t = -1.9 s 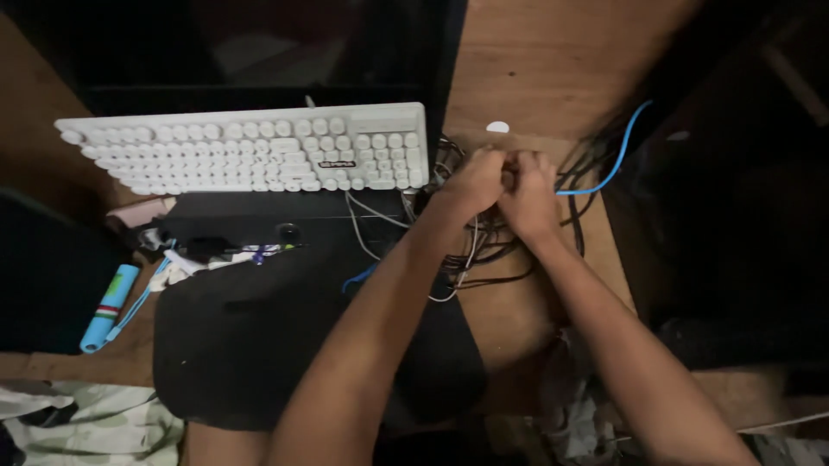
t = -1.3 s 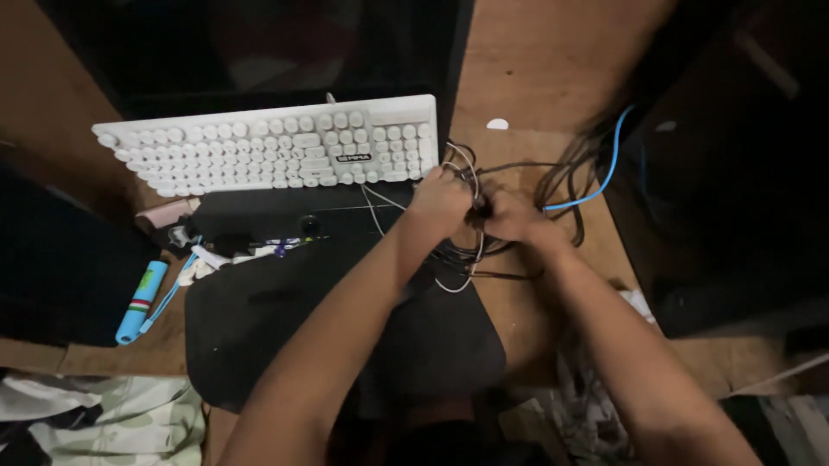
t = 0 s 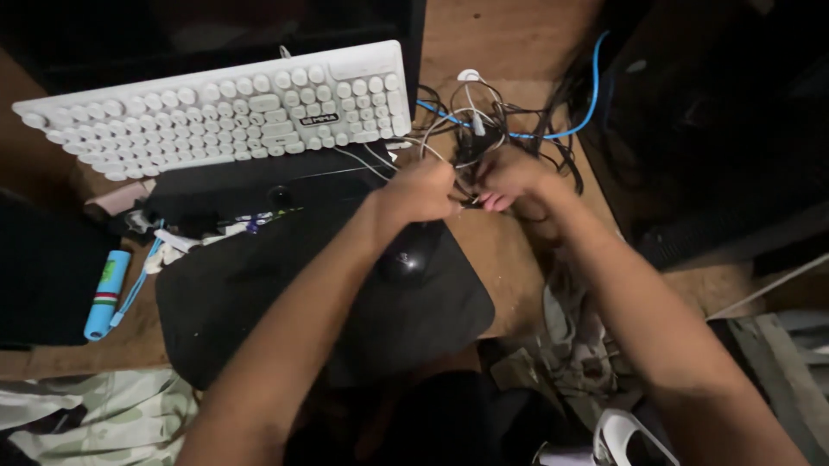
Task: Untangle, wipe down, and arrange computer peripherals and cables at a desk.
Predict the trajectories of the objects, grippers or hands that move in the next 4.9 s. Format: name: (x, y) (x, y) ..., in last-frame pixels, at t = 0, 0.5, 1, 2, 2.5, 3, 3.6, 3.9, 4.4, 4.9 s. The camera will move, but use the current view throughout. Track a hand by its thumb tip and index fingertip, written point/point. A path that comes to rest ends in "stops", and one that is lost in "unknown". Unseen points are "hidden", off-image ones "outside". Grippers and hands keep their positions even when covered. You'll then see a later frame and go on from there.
black wired mouse: (407, 252) (427, 248) (439, 258) (478, 266) (478, 266) (500, 251) (469, 192) (466, 206) (460, 216) (452, 238)
tangled bunch of cables: (482, 153) (498, 160) (504, 156) (509, 159) (508, 154) (513, 140) (526, 163) (531, 169) (529, 173) (519, 175)
left hand: (452, 210)/(442, 195) (461, 196)/(456, 188) (489, 212)/(481, 213) (458, 179)/(477, 150) (457, 126)/(452, 125) (526, 201)/(536, 192) (510, 118)/(491, 138) (519, 167)/(500, 174) (491, 191)/(482, 185) (488, 204)/(485, 193)
right hand: (484, 184)/(476, 183) (506, 202)/(499, 200) (492, 215)/(494, 221) (527, 226)/(520, 219) (534, 213)/(527, 210) (547, 142)/(538, 131) (573, 180)/(563, 175) (576, 164)/(575, 174) (557, 178)/(561, 199) (561, 179)/(560, 187)

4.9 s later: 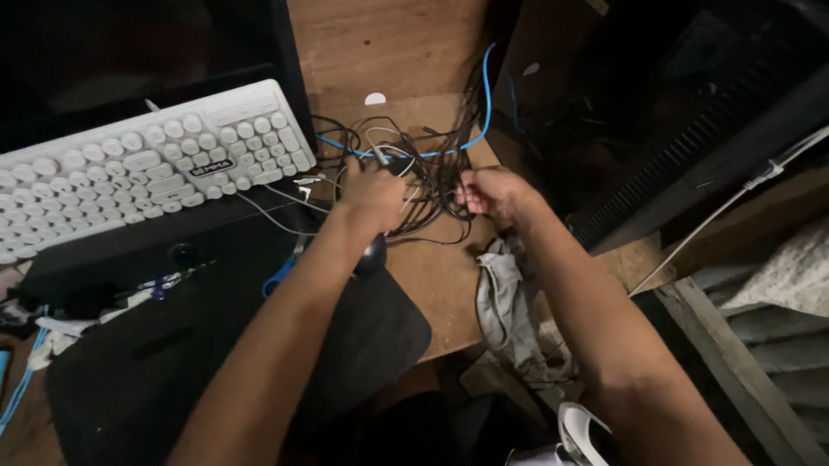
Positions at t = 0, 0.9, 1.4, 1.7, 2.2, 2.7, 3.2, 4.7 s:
black wired mouse: (369, 254) (365, 267) (443, 186) (444, 173) (392, 233) (395, 230) (422, 221) (409, 196)
tangled bunch of cables: (421, 181) (414, 179) (408, 164) (410, 160) (404, 157) (407, 154) (413, 151) (425, 150)
left hand: (395, 214)/(391, 204) (402, 234)/(396, 224) (433, 206)/(444, 194) (452, 195)/(443, 184) (440, 138)/(442, 145) (451, 149)/(453, 140) (448, 219)/(436, 181) (452, 181)/(439, 144)
right hand: (461, 177)/(462, 185) (458, 181)/(454, 184) (471, 157)/(463, 165) (469, 142)/(471, 149) (453, 143)/(449, 141) (452, 150)/(450, 157) (481, 139)/(472, 143) (448, 189)/(452, 178)

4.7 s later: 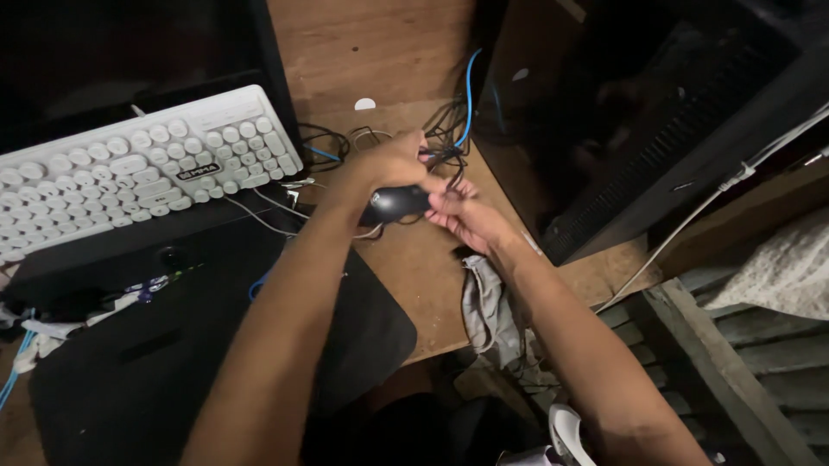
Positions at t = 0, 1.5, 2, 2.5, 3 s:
black wired mouse: (396, 203) (408, 204) (438, 186) (424, 191) (480, 188)
tangled bunch of cables: (412, 158) (410, 166) (394, 169) (407, 165) (400, 177)
left hand: (439, 188)/(426, 152) (430, 178)/(423, 170) (446, 228)/(429, 163) (421, 162)/(421, 157) (420, 241)/(429, 212)
right hand: (435, 196)/(440, 185) (449, 194)/(451, 186) (453, 182)/(444, 184) (477, 174)/(474, 177) (484, 115)/(483, 128)

